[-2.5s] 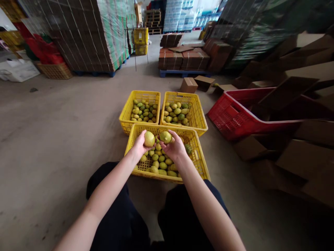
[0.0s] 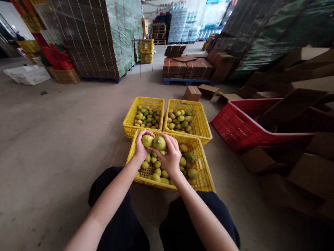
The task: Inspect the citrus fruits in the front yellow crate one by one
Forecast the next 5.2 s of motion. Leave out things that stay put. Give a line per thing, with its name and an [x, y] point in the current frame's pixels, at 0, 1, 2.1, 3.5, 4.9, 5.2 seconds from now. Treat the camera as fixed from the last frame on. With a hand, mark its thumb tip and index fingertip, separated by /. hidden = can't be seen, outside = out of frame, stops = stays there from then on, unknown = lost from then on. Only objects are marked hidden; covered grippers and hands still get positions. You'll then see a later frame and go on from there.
small yellow lemon: [148, 141] [149, 141] hidden [155, 138] [152, 141] [152, 140]
large yellow-green lemon: [160, 143] [160, 143] [166, 146] [168, 146] [172, 144] [171, 146]
right hand: [154, 147]/[161, 134] [155, 146]/[162, 134] [168, 138]/[164, 140] [170, 138]/[166, 140] [177, 137]/[171, 137] [173, 136]/[170, 139]

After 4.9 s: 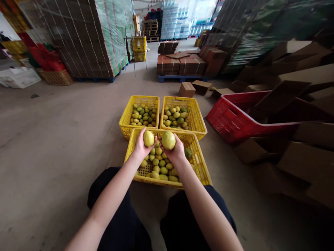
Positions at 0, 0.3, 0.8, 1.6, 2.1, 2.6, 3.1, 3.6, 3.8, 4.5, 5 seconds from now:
left hand: [146, 129]/[149, 131] [145, 132]/[150, 132] [145, 133]/[150, 132] [147, 130]/[150, 133] [146, 131]/[151, 133] [149, 130]/[150, 130] [147, 130]/[151, 130] [145, 132]/[149, 133] [145, 135]/[149, 134] [143, 132]/[147, 134] [143, 132]/[148, 134]
right hand: [173, 134]/[167, 134] [169, 133]/[166, 136] [170, 137]/[167, 139] [171, 135]/[169, 137] [172, 137]/[169, 139] [172, 137]/[169, 139] [172, 139]/[170, 140] stops

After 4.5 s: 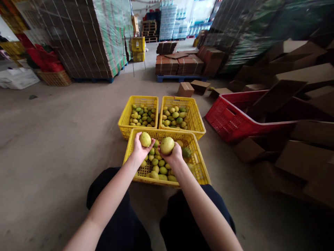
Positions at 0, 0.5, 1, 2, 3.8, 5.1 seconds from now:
small yellow lemon: [146, 139] [147, 139] [147, 140] [148, 138] [148, 130] [154, 133]
large yellow-green lemon: [167, 146] [167, 146] [166, 145] [166, 142] [172, 135] [172, 135]
left hand: [141, 132]/[145, 134] [142, 133]/[147, 134] [142, 133]/[146, 134] [144, 134]/[150, 135] [150, 129]/[145, 126] [159, 137]/[155, 126]

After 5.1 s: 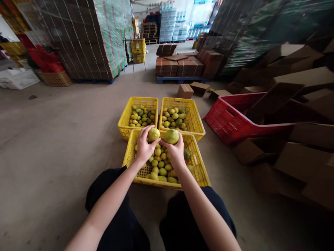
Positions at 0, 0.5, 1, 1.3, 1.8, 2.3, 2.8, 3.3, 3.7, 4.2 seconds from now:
small yellow lemon: [154, 135] [155, 135] [152, 139] [155, 139] [156, 134] [155, 137] [157, 138] [152, 136] [147, 138] [145, 144]
large yellow-green lemon: [171, 137] [171, 136] [164, 139] [166, 139] [167, 139] [168, 136] [171, 138] [168, 143] [166, 145] [161, 145]
left hand: [159, 138]/[155, 127] [163, 139]/[155, 129] [147, 129]/[158, 139] [151, 130]/[161, 141] [158, 134]/[157, 131] [162, 141]/[154, 131] [164, 144]/[156, 133] [151, 130]/[154, 133] [144, 132]/[153, 133] [143, 136]/[148, 138]
right hand: [163, 140]/[171, 132] [162, 139]/[170, 134] [166, 134]/[162, 140] [169, 132]/[163, 143] [171, 133]/[166, 134] [169, 136]/[171, 130] [173, 137]/[170, 132] unknown

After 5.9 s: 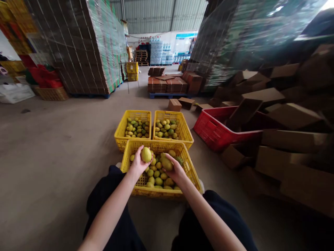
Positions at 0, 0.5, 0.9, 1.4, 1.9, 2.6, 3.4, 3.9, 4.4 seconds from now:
small yellow lemon: [146, 155] [147, 159] [148, 159] [146, 162] [146, 162] [150, 157] [148, 157] [148, 159] [145, 162]
left hand: [143, 147]/[147, 148] [146, 151]/[150, 154] [145, 151]/[151, 152] [142, 153]/[149, 154] [144, 153]/[151, 157] [157, 164]/[153, 153] [149, 151]/[149, 150] [146, 152]/[153, 156] [143, 153]/[146, 151]
right hand: [165, 154]/[165, 155] [165, 153]/[163, 155] [169, 155]/[165, 156] [167, 158]/[163, 159] [166, 158]/[161, 159] [159, 164]/[164, 153] [158, 163]/[162, 152] [162, 155]/[158, 159] [166, 155]/[161, 151]

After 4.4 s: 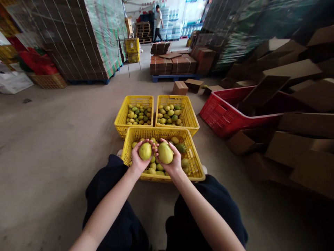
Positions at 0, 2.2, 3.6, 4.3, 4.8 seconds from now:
small yellow lemon: [145, 151] [129, 166] [138, 154] [126, 154] [125, 153]
large yellow-green lemon: [165, 153] [168, 131] hidden hidden hidden
left hand: [143, 142]/[146, 140] [131, 166]/[130, 163] [138, 162]/[138, 147] [131, 154]/[128, 148] [130, 154]/[127, 148]
right hand: [168, 143]/[163, 139] [168, 132]/[164, 133] [138, 151]/[139, 150] [151, 157]/[151, 156] [148, 167]/[147, 164]

